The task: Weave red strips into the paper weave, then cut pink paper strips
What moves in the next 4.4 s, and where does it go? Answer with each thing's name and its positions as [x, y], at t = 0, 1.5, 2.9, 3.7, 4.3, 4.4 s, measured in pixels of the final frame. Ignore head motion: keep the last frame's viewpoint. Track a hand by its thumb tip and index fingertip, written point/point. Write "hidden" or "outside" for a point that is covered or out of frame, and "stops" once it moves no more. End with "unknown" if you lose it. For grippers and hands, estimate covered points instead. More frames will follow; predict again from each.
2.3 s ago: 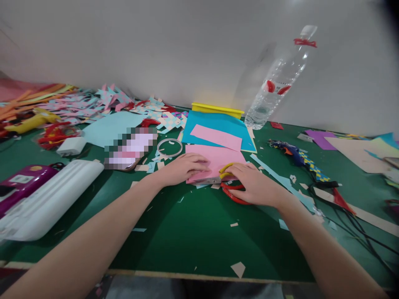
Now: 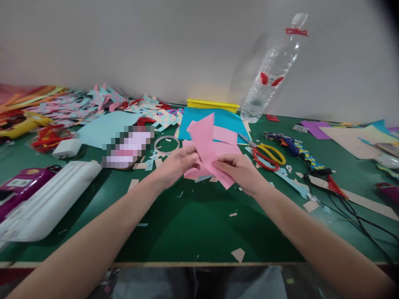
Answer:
long pink paper strip: [210, 151] [201, 140] [172, 145] [183, 146] [188, 145] [188, 145]
left hand: [197, 152]/[206, 145] [202, 151]/[207, 144] [210, 160]/[205, 142] [212, 160]/[213, 164] [210, 157]/[208, 158] [210, 158]/[209, 159]
right hand: [215, 163]/[211, 165] [222, 164]/[218, 156] [217, 167]/[216, 166] [226, 165]/[222, 164] [225, 166]/[222, 155] [224, 159]/[220, 160]

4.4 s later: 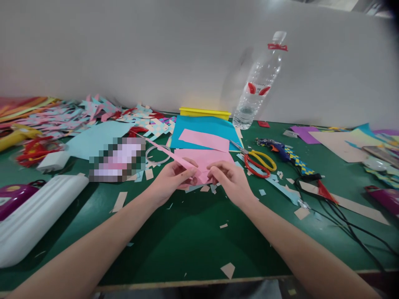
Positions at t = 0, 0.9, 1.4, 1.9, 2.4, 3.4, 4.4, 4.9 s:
long pink paper strip: [175, 157] [186, 146] [188, 148] [188, 147] [188, 147] [187, 149] [188, 168] [198, 176]
left hand: [197, 169]/[197, 169] [199, 175]/[197, 171] [200, 176]/[196, 174] [199, 177]/[196, 175] [198, 177]/[197, 174] [201, 179]/[199, 181] [190, 162]/[190, 167] [200, 176]/[199, 179]
right hand: [210, 170]/[207, 171] [198, 184]/[200, 192] [196, 187]/[204, 195] [196, 188]/[204, 197] [195, 188]/[201, 198] [197, 186]/[197, 192] [194, 199]/[198, 206] [197, 183]/[195, 193]

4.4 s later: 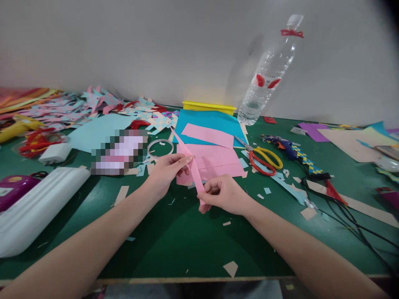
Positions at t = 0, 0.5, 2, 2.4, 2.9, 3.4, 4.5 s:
long pink paper strip: [192, 164] [201, 172] [201, 202] [199, 217] [202, 225] [207, 227] [204, 230]
left hand: [193, 157]/[193, 163] [204, 172]/[202, 175] [206, 176]/[199, 180] [204, 176]/[194, 181] [203, 170]/[196, 179] [205, 171]/[201, 177] [204, 174]/[198, 181]
right hand: [197, 196]/[201, 203] [201, 179]/[198, 190] [198, 189]/[196, 199] [195, 193]/[194, 200] [198, 185]/[196, 191] [201, 183]/[203, 191] [200, 185]/[206, 195]

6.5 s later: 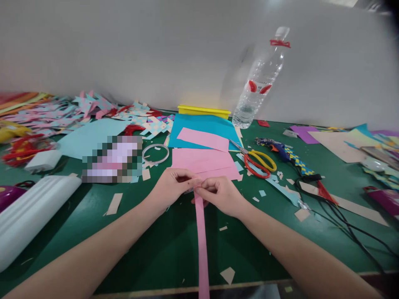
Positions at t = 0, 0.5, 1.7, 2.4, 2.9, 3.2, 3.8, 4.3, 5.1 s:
long pink paper strip: [202, 238] [201, 238] [208, 209] [199, 197] [197, 195] [192, 180] [179, 163] [187, 173] [179, 185]
left hand: [203, 184]/[202, 184] [201, 180]/[200, 182] [191, 164]/[189, 170] [180, 158]/[179, 161] [173, 154]/[173, 156] [164, 147]/[171, 150] [191, 165]/[195, 179] [194, 179]/[184, 198] [182, 171]/[185, 162]
right hand: [195, 189]/[197, 199] [193, 193]/[193, 200] [195, 188]/[193, 194] [194, 191]/[194, 198] [195, 202]/[198, 206] [196, 195]/[199, 202] [191, 197]/[193, 205] [210, 170]/[208, 169] [212, 168]/[221, 178]

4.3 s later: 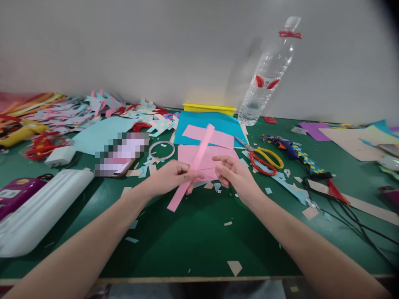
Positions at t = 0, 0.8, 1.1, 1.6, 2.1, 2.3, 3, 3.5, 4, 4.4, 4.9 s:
scissors with red and yellow handles: [255, 154] [255, 154] [255, 154] [254, 153] [255, 153] [255, 153] [259, 152] [241, 182] [237, 183] [235, 183] [243, 186]
long pink paper strip: [193, 168] [185, 180] [169, 196] [169, 196] [167, 192] stops
left hand: [200, 174]/[191, 192] [188, 166]/[191, 158] [204, 179]/[210, 172] [206, 186]/[209, 183] [203, 187]/[206, 186] [202, 185]/[207, 182] [204, 184]/[207, 181] [203, 180]/[204, 174] [206, 184]/[207, 177] [208, 185]/[210, 180] [208, 189]/[212, 189]
right hand: [215, 165]/[214, 164] [218, 163]/[227, 174] [222, 163]/[234, 177] [254, 160]/[259, 153] [260, 160]/[268, 156] [258, 159]/[264, 152] [259, 163]/[267, 146] [250, 192]/[240, 176] [246, 192]/[236, 177] [246, 193]/[234, 176] [255, 193]/[241, 176]

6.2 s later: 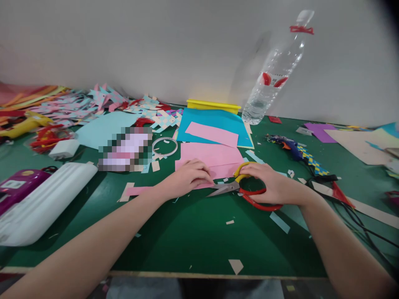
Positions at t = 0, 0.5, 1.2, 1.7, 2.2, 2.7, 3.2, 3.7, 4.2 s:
scissors with red and yellow handles: [240, 187] [235, 188] [230, 187] [239, 186] [233, 187] [233, 187] [231, 190] [226, 193] [222, 193]
long pink paper strip: [171, 188] [171, 187] [170, 187] [185, 187] stops
left hand: [207, 181]/[213, 186] [207, 181]/[213, 185] [206, 174]/[216, 175] [203, 180]/[209, 178] [202, 181]/[214, 185] stops
right hand: [251, 195]/[238, 178] [245, 197]/[233, 179] [240, 196]/[229, 179] [249, 194]/[238, 178] [243, 195]/[232, 180] [243, 196]/[231, 179] [241, 198]/[228, 181] [236, 202]/[226, 186] [232, 202]/[221, 185]

